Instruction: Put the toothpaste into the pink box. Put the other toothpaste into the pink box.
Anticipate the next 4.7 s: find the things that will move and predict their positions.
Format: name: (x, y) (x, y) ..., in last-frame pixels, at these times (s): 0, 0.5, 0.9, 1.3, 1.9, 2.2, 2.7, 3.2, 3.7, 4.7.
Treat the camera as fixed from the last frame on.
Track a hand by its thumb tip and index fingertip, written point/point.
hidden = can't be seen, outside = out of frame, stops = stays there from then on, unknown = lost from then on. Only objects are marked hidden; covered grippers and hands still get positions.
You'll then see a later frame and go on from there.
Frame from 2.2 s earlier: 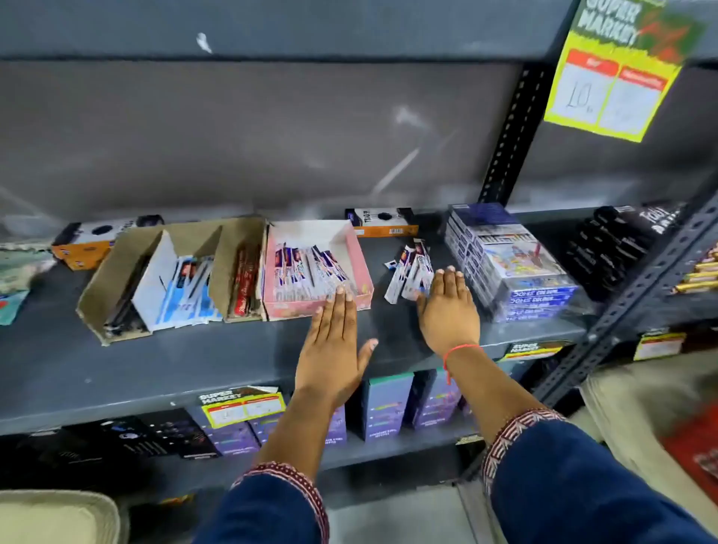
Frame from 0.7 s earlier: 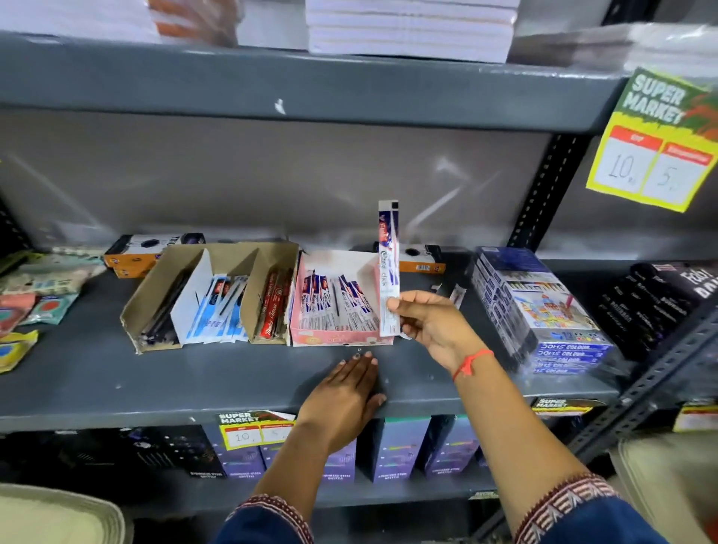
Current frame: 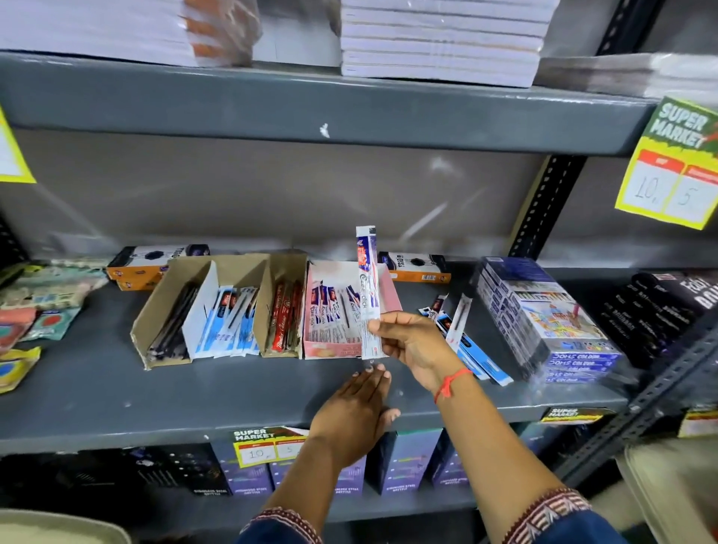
white toothpaste packet: (368, 292) (346, 301) (354, 311) hidden hidden hidden hidden hidden hidden hidden
white toothpaste packet: (459, 322) (459, 322) (459, 322) (459, 322) (454, 303) (448, 304) (451, 285) (366, 307) (358, 316) (366, 305)
left hand: (401, 406)/(390, 362) (371, 393)/(365, 371) (371, 395)/(359, 385) (381, 384)/(365, 385) (382, 377)/(369, 383) (382, 376)/(367, 383) (379, 379)/(361, 393) (384, 387)/(373, 360) (382, 386)/(374, 365) (379, 401)/(366, 384)
right hand: (367, 329)/(370, 324) (350, 316)/(356, 310) (366, 310)/(366, 315) (456, 330)/(465, 334) (453, 327)/(456, 320) (456, 323)/(454, 321) (450, 321)/(452, 317) (362, 357)/(365, 350) (356, 365)/(357, 359) (382, 317)/(379, 317)

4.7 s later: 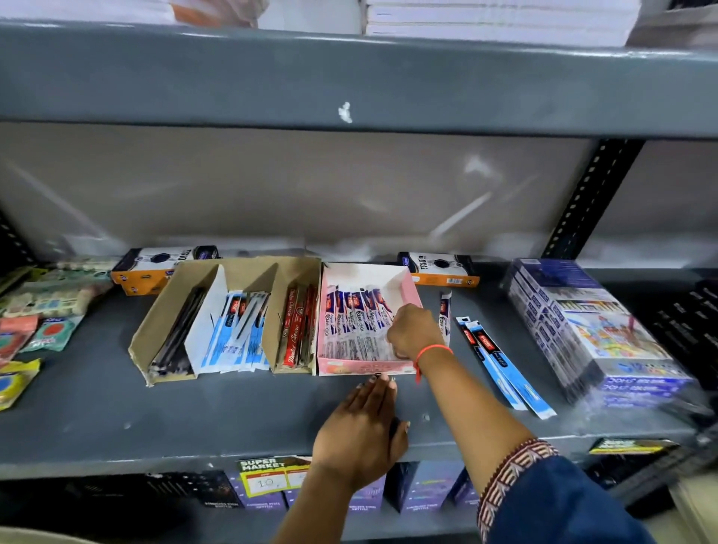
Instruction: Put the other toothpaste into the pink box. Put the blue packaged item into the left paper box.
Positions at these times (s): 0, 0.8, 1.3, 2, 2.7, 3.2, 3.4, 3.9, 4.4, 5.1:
long blue packet: (512, 370) (523, 372) (480, 364) (404, 366) (210, 359) (206, 332) (212, 336) (218, 333) stops
long blue packet: (492, 366) (492, 366) (492, 366) (492, 366) (492, 366) (492, 366) (492, 366) (492, 366) (492, 366) (431, 318)
left hand: (401, 427)/(386, 404) (403, 402)/(384, 403) (403, 401)/(383, 406) (400, 420)/(390, 382) (266, 437)/(261, 426) (267, 436)/(265, 413) (265, 439)/(263, 415) (215, 436)/(202, 412) (215, 434)/(200, 409) (216, 430)/(194, 388)
right hand: (403, 329)/(400, 327) (521, 374)/(512, 372) (437, 358)/(442, 351) (392, 367)/(394, 360) (241, 356)/(225, 351) (238, 328)/(237, 327) (236, 329)/(238, 328) (242, 328)/(244, 325) (362, 300)/(356, 277) (429, 328)/(436, 317)

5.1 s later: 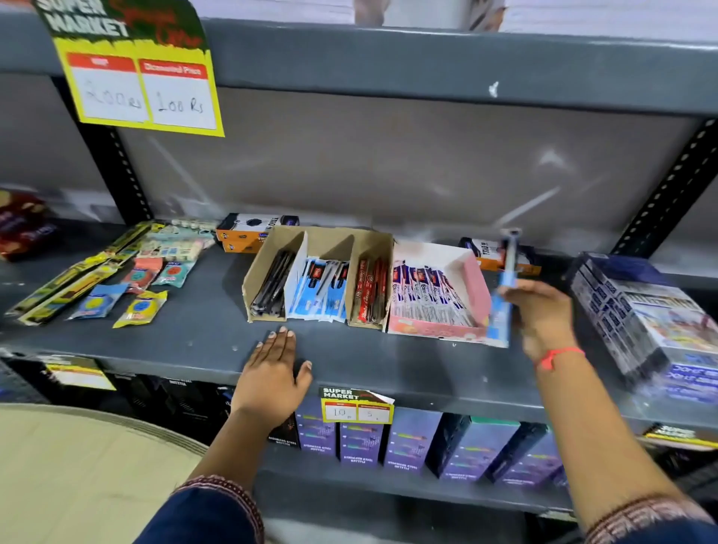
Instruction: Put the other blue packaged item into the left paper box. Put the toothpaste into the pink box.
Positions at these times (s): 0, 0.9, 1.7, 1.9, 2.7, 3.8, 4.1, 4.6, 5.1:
white toothpaste packet: (504, 303) (504, 303) (504, 303) (504, 303) hidden (503, 299) (480, 254) (425, 282) (447, 281)
long blue packet: (504, 287) (312, 314) (314, 288) (318, 288) (336, 287) stops
left hand: (307, 360)/(286, 328) (302, 364)/(286, 328) (305, 368)/(290, 357) (304, 369)/(290, 356) (309, 361)/(287, 331) (391, 353)/(355, 320) stops
right hand: (498, 299)/(507, 288) (315, 327)/(313, 314) (326, 271)/(324, 269) (325, 276)/(324, 278) (488, 267)/(480, 265) (512, 312)/(511, 320) (483, 291)/(488, 282) (423, 314)/(434, 314) (446, 305)/(455, 299)

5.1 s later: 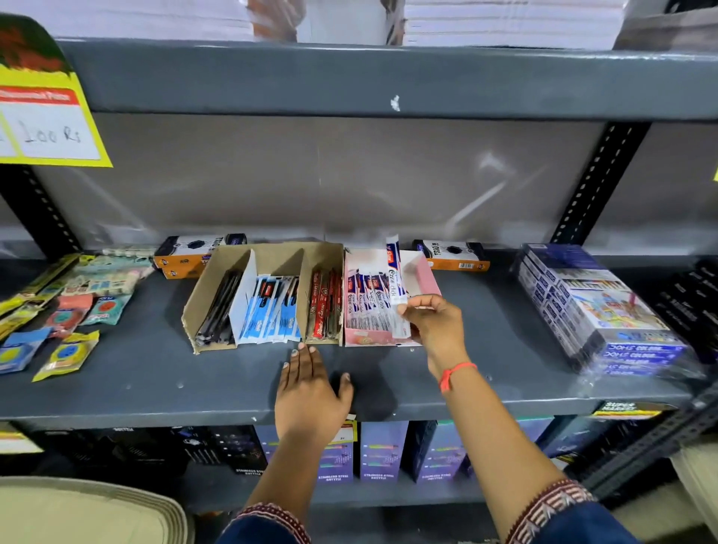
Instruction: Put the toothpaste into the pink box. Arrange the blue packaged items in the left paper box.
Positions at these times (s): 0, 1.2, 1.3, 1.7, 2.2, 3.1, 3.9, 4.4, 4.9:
left hand: (344, 368)/(306, 337) (344, 368)/(306, 337) (340, 370)/(305, 339) (242, 381)/(217, 378) (234, 387)/(214, 379) stops
right hand: (398, 312)/(405, 307) (369, 276)/(356, 274) (338, 281)/(326, 278) (274, 352)/(275, 342) (263, 341)/(262, 333) (259, 332)/(256, 324) (255, 340)/(259, 319) (248, 357)/(268, 337) (276, 340)/(272, 316)

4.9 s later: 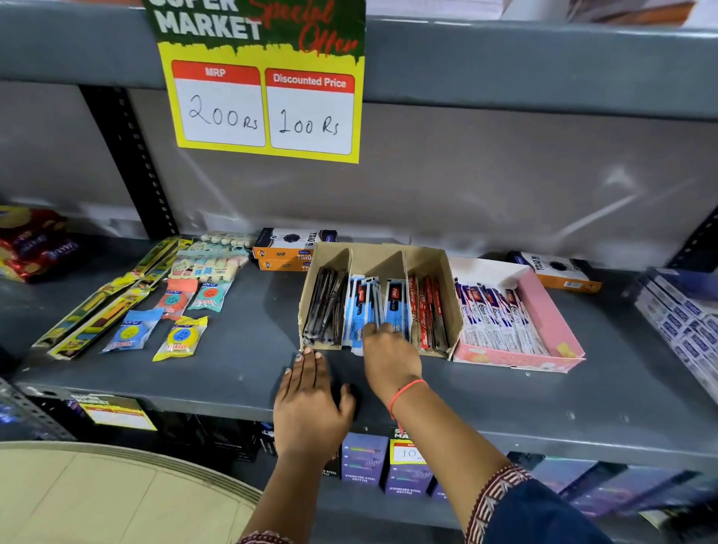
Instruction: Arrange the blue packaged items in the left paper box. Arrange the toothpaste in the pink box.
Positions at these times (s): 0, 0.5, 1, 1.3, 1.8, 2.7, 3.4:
left hand: (345, 390)/(316, 375) (344, 390)/(316, 375) (342, 389)/(316, 376) (344, 391)/(317, 378) (346, 388)/(317, 375) (423, 385)/(383, 373) (427, 386)/(382, 363)
right hand: (385, 347)/(377, 320) (397, 337)/(387, 330) (352, 347)/(363, 319) (363, 342)/(372, 315) (399, 324)/(394, 307) (477, 325)/(475, 299) (487, 326)/(500, 305)

